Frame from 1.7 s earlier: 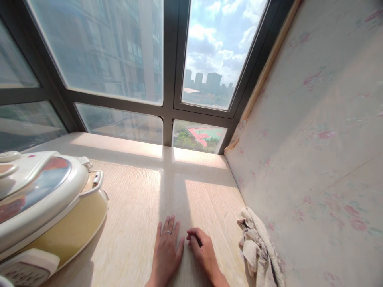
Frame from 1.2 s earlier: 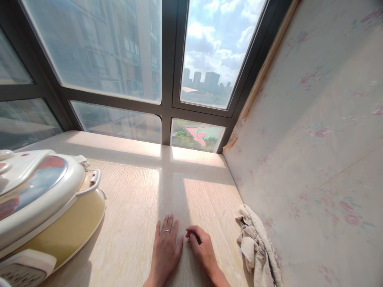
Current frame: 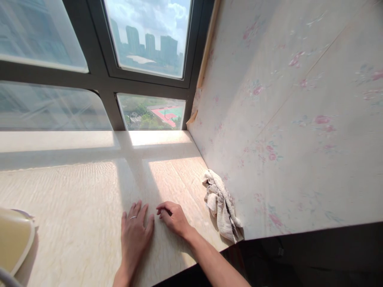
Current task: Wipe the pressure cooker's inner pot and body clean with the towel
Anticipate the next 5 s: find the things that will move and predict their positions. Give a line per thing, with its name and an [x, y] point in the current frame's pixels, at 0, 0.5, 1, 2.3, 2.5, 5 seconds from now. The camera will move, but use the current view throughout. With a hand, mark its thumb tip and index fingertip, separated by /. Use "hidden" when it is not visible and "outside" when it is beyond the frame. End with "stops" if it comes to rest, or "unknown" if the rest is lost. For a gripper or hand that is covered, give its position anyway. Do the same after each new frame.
yellow and white pressure cooker body: [14, 239] [14, 239] [14, 239] [14, 239] [14, 239] outside
left hand: [150, 215]/[147, 206] [150, 216]/[147, 207] [149, 216]/[147, 207] [135, 223]/[141, 213] [67, 250]/[84, 234] unknown
right hand: [162, 212]/[155, 211] [162, 211]/[155, 211] [162, 213]/[155, 212] [160, 213]/[159, 211] [158, 209]/[160, 206] outside

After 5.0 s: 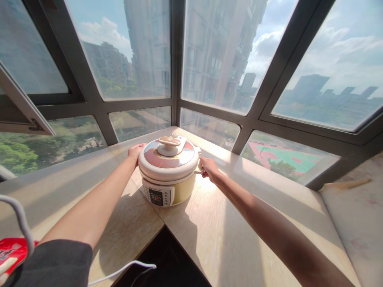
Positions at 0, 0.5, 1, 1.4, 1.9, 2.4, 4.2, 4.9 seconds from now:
yellow and white pressure cooker body: [169, 185] [189, 208] [242, 237] [246, 241] [241, 250] [249, 252] [238, 241] [242, 243]
pressure cooker lid: [169, 154] [192, 171] [253, 195] [258, 197] [248, 200] [254, 201] [246, 198] [249, 199]
right hand: [199, 159]/[200, 164] [231, 185]/[231, 190] [306, 212]/[306, 216] [315, 215]/[312, 218] [312, 209]/[300, 210] [316, 211]/[307, 202] [252, 178]/[257, 175] [252, 178]/[257, 174]

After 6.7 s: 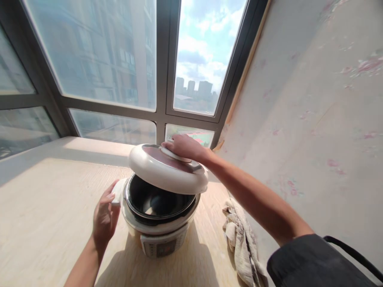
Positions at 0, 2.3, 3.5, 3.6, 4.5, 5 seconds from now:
yellow and white pressure cooker body: [160, 227] hidden [157, 212] [159, 214] [108, 224] [95, 224]
pressure cooker lid: [169, 166] [203, 170] [205, 175] stops
black inner pot: [159, 201] [159, 201] [159, 201] [159, 201] [110, 195] [109, 189]
right hand: [161, 144]/[171, 147] [199, 165]/[203, 163] [208, 160]/[199, 164] [205, 166]/[195, 170] [160, 171]/[155, 176] [150, 172]/[147, 173]

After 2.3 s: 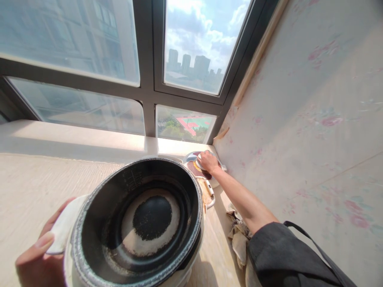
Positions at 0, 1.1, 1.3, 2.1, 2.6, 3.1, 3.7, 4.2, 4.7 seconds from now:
yellow and white pressure cooker body: hidden [138, 257] [139, 270] outside outside outside stops
black inner pot: [142, 219] [142, 219] [142, 219] [58, 224] [58, 213] [53, 212] [44, 214] outside [223, 237]
right hand: [197, 157]/[202, 155] [212, 157]/[200, 160] [212, 169]/[196, 173] [142, 182]/[136, 186] [125, 184]/[123, 182] [96, 198]/[102, 192] [76, 211]/[92, 188] unknown

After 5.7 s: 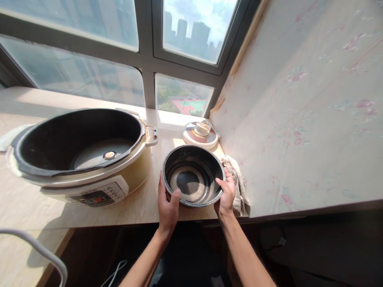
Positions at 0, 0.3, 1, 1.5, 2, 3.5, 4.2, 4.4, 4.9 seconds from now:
off-white towel: [238, 183] [238, 183] [233, 173] [232, 179] [232, 191] [193, 190] [215, 172] [205, 159] [173, 165]
left hand: [177, 188]/[164, 170] [177, 188]/[164, 171] [176, 187]/[165, 173] [174, 188]/[164, 173] [173, 175]/[160, 163] [150, 175]/[171, 161] [170, 178]/[166, 161] [170, 178]/[166, 160] [171, 176]/[172, 168]
right hand: [217, 177]/[223, 169] [217, 176]/[222, 168] [217, 181]/[226, 166] [225, 180]/[226, 173] [227, 183]/[228, 179] [182, 188]/[176, 183] [211, 169]/[204, 174] [199, 158]/[199, 161] [164, 176]/[164, 175]

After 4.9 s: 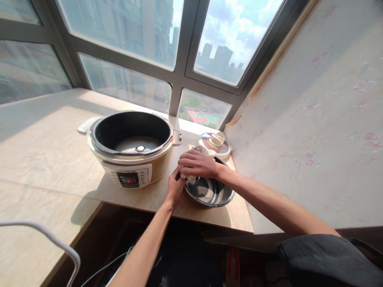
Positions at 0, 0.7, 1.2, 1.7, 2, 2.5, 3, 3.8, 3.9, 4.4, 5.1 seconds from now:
black inner pot: [209, 183] [208, 179] stops
off-white towel: [193, 163] [210, 156] [237, 182] [210, 193] [197, 180] [216, 195] [215, 184] [213, 187] [212, 184] [205, 197] [197, 194]
left hand: [188, 174]/[188, 167] [187, 177]/[184, 161] [186, 175]/[185, 162] [177, 170]/[184, 162] [176, 172]/[184, 162] [182, 172]/[181, 164] [186, 178]/[181, 161] [186, 177]/[181, 162] [186, 178]/[181, 161] stops
right hand: [183, 172]/[183, 171] [200, 153]/[200, 153] [224, 175]/[219, 175] [194, 182]/[188, 178] [189, 166]/[187, 164] [198, 190]/[192, 187] [210, 174]/[207, 170] [207, 187]/[204, 188] [204, 178]/[202, 179] [194, 193]/[191, 193] [186, 180]/[185, 182]

